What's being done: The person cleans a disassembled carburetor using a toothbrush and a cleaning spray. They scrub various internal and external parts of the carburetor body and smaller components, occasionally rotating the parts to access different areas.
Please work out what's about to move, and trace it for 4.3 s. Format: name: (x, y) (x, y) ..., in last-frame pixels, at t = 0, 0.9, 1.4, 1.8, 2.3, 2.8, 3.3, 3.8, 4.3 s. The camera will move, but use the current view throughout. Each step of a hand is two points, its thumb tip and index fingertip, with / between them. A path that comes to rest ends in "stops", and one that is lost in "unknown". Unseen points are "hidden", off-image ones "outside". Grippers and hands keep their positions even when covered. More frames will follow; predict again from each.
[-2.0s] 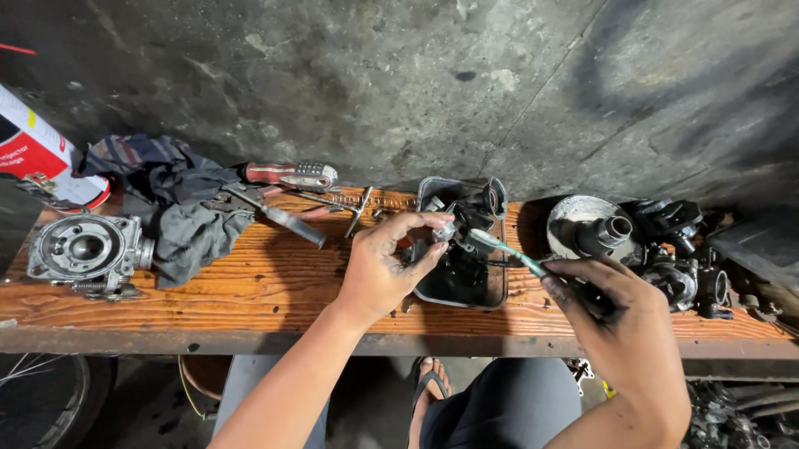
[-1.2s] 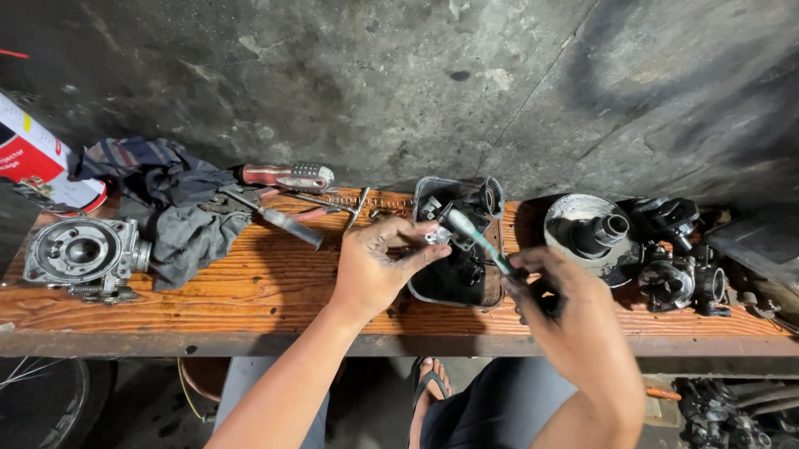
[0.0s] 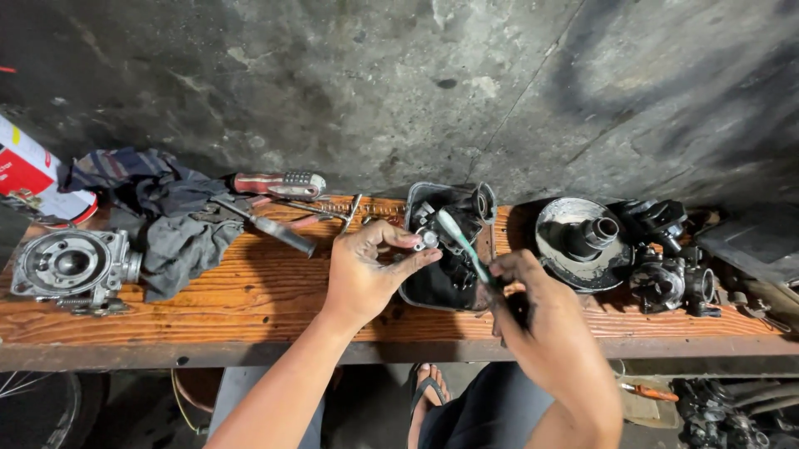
green and white toothbrush: (474, 258) (465, 292) (478, 264) (495, 254) (483, 260) (496, 248) (491, 240) (464, 237) (463, 249)
left hand: (435, 260)/(414, 250) (432, 248)/(436, 239) (425, 254)/(413, 216) (435, 256)/(430, 255) (434, 263)/(437, 259) (435, 247)/(441, 229) (422, 253)/(419, 252) (242, 281)/(245, 278) (257, 285)/(246, 270)
right hand: (492, 290)/(492, 274) (482, 305)/(478, 294) (500, 290)/(497, 274) (514, 278)/(514, 262) (509, 284)/(504, 265) (514, 270)/(513, 255) (513, 267)/(512, 250) (481, 254)/(482, 240) (493, 273)/(495, 262)

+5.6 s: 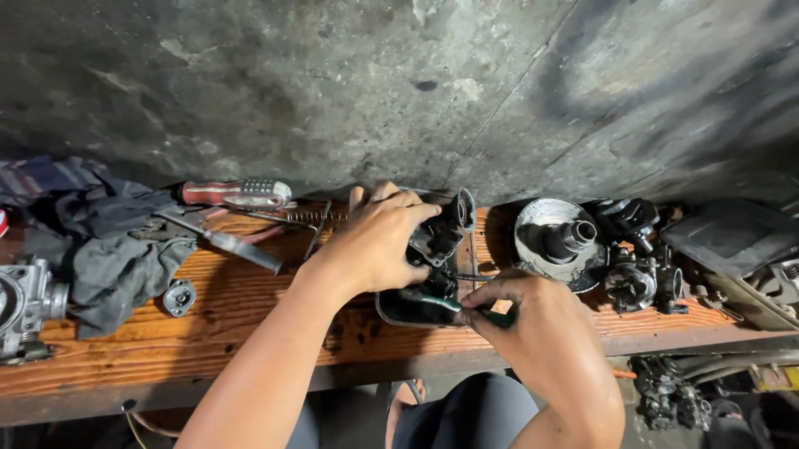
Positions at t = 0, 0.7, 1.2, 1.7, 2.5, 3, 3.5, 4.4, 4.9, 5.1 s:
green and white toothbrush: (447, 304) (448, 311) (513, 291) (480, 252) (483, 228) (499, 228) (441, 301) (493, 262) (502, 255) (482, 256)
metal carburetor float bowl: (436, 237) (434, 239) (424, 221) (415, 220) (409, 220) (416, 218) (414, 211) stops
left hand: (429, 275)/(439, 206) (439, 275)/(446, 218) (443, 257)/(440, 197) (441, 252)/(441, 187) (441, 248)/(428, 188) (446, 250)/(441, 191) (447, 246)/(429, 188) (440, 248)/(422, 192) (444, 245)/(415, 194) (441, 245)/(414, 193)
right hand: (469, 313)/(465, 311) (467, 322)/(463, 313) (528, 318)/(521, 297) (494, 277)/(493, 259) (494, 248)/(494, 239) (508, 252)/(510, 235) (468, 311)/(451, 304) (510, 288)/(505, 267) (515, 284)/(513, 254) (499, 286)/(493, 259)

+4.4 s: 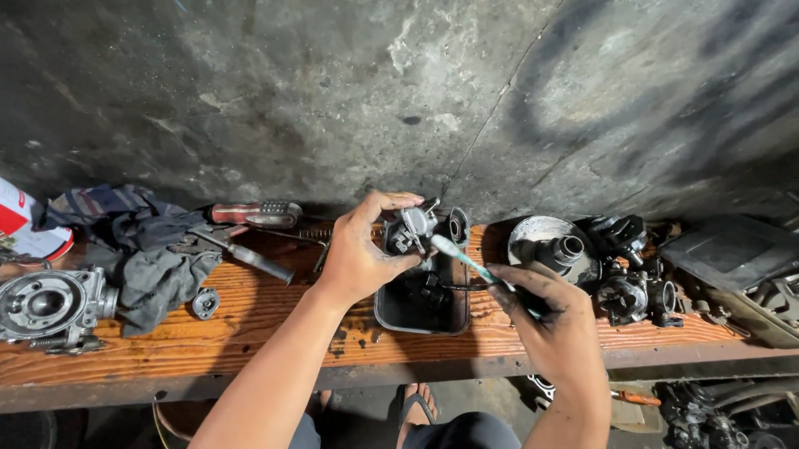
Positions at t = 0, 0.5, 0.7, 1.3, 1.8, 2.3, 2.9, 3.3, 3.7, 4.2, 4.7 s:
green and white toothbrush: (478, 268) (486, 262) (468, 263) (485, 260) (470, 266) (471, 265) (443, 301) (494, 266) (461, 256) (464, 249) (469, 242)
metal carburetor float bowl: (413, 226) (414, 226) (412, 224) (413, 233) (417, 231) (416, 233) (418, 213) (410, 210) (416, 223) stops
left hand: (431, 256)/(412, 207) (434, 253)/(407, 208) (431, 254)/(406, 208) (426, 254)/(425, 204) (430, 265)/(432, 203) (433, 261)/(432, 205) (432, 241)/(423, 186) (426, 237)/(412, 189) (435, 250)/(415, 202) (429, 248)/(408, 206) (430, 246)/(418, 200)
right hand: (494, 292)/(489, 273) (497, 288)/(495, 261) (483, 290)/(478, 265) (500, 280)/(498, 257) (490, 294)/(480, 267) (488, 286)/(482, 270) (460, 314)/(452, 304) (505, 299)/(499, 277) (472, 302)/(477, 284) (456, 280)/(470, 267) (473, 291)/(475, 263)

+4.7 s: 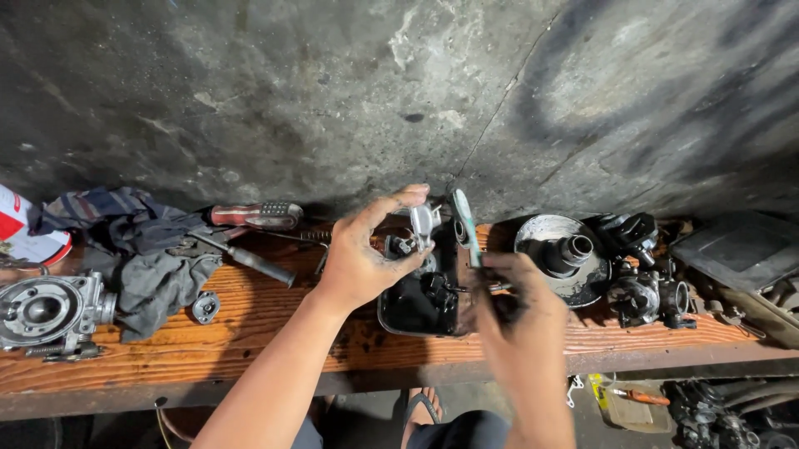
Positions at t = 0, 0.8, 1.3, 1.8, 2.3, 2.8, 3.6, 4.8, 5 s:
green and white toothbrush: (473, 244) (444, 298) (489, 268) (480, 246) (476, 249) (473, 242) (507, 248) (475, 258) (497, 254)
metal carburetor float bowl: (421, 224) (409, 210) (435, 232) stops
left hand: (433, 248)/(420, 202) (408, 223)/(411, 183) (434, 262)/(425, 185) (437, 265)/(415, 197) (443, 266)/(420, 197) (439, 263)/(420, 196) (437, 257)/(414, 200) (443, 267)/(411, 220) (441, 265)/(410, 221)
right hand: (477, 295)/(479, 266) (461, 313)/(451, 288) (515, 306)/(500, 277) (496, 277)/(494, 251) (497, 288)/(489, 255) (489, 282)/(489, 250) (514, 278)/(520, 257) (487, 295)/(488, 280) (506, 298)/(507, 269)

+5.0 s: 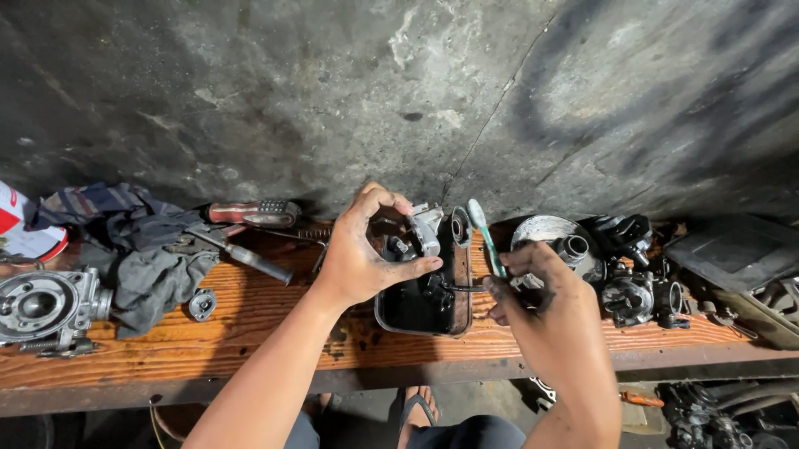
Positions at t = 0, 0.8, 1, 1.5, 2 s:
green and white toothbrush: (492, 252) (461, 248) (473, 243) (475, 250) (464, 272)
left hand: (437, 261)/(406, 218) (435, 263)/(401, 215) (434, 263)/(399, 212) (437, 261)/(403, 209) (434, 250)/(391, 202)
right hand: (501, 296)/(502, 267) (471, 287)/(472, 274) (483, 292)/(485, 261) (477, 289)/(483, 275) (469, 308)/(479, 298)

